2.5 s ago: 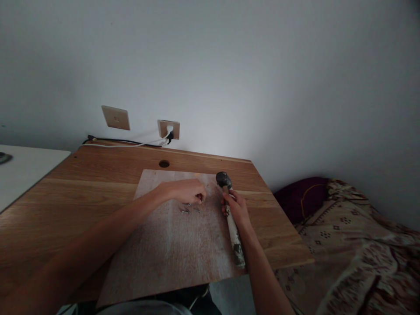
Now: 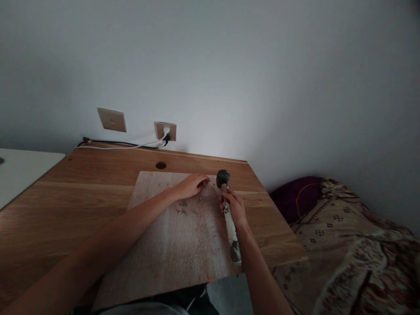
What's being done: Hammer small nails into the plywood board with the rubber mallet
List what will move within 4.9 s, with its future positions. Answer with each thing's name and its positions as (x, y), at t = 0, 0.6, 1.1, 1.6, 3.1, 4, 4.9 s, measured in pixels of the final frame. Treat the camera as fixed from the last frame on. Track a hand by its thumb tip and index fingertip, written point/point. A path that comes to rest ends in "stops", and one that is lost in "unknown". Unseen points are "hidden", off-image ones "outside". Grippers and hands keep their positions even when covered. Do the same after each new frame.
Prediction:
left hand: (200, 186)/(209, 184) (204, 186)/(209, 184) (203, 186)/(210, 180) (202, 186)/(209, 179) (202, 185)/(209, 180) (202, 185)/(207, 180) (194, 185)/(197, 184)
right hand: (223, 193)/(222, 196) (220, 194)/(218, 192) (216, 196)/(215, 195) (215, 196)/(214, 198) (215, 196)/(214, 197) (229, 192)/(227, 189) (226, 191)/(222, 188)

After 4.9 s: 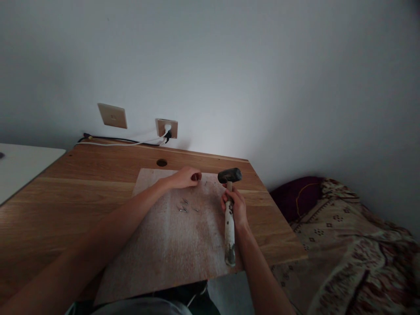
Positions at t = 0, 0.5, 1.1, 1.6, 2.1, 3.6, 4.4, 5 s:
rubber mallet with white handle: (229, 213) (225, 213) (214, 210) (212, 211) (214, 210) (208, 210) (211, 210) (212, 210)
left hand: (195, 183)/(198, 182) (196, 185)/(199, 184) (197, 185)/(203, 173) (196, 184)/(201, 175) (184, 204)/(186, 204) (191, 185)/(195, 177) (186, 196)/(188, 187) (179, 179)/(183, 181)
right hand: (227, 190)/(223, 187) (221, 188)/(217, 188) (209, 187)/(206, 187) (208, 191)/(206, 194) (211, 190)/(208, 191) (201, 191)/(201, 193) (206, 189)/(205, 192) (208, 189)/(207, 192)

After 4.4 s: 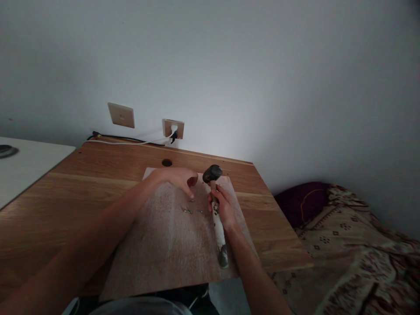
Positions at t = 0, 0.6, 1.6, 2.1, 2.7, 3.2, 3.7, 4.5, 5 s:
rubber mallet with white handle: (216, 212) (217, 211) (204, 214) (202, 213) (211, 209) (221, 206) (216, 207) (198, 208) (193, 213)
left hand: (191, 196)/(193, 187) (184, 179)/(188, 181) (185, 184)/(196, 175) (184, 184)/(194, 178) (185, 187)/(191, 179) (198, 211)/(199, 211) (180, 182)/(183, 180) (177, 183)/(181, 182) (178, 184)/(184, 173)
right hand: (212, 191)/(210, 193) (213, 190)/(212, 193) (199, 190)/(197, 193) (196, 191)/(195, 194) (209, 186)/(208, 189) (228, 185)/(225, 183) (219, 184)/(216, 184) (193, 186)/(193, 190) (186, 191)/(186, 192)

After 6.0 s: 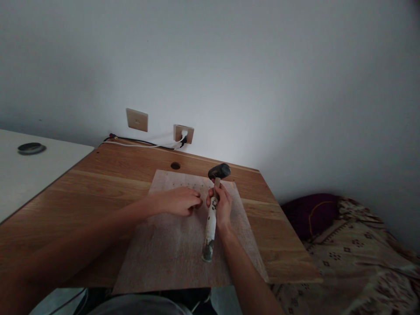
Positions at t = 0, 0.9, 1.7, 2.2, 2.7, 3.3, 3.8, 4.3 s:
rubber mallet with white handle: (213, 208) (205, 211) (195, 215) (210, 208) (218, 203) (213, 207) (205, 207) (185, 211)
left hand: (190, 208)/(194, 212) (179, 184)/(181, 184) (180, 185)/(185, 177) (184, 186)/(186, 182) (202, 215)/(207, 218) (174, 183)/(174, 181) (175, 184)/(175, 183) (173, 184)/(176, 175)
right hand: (215, 186)/(213, 188) (202, 187)/(199, 187) (188, 193)/(187, 197) (207, 185)/(204, 189) (222, 181)/(218, 186) (212, 183)/(209, 188) (205, 186)/(204, 191) (177, 187)/(178, 193)

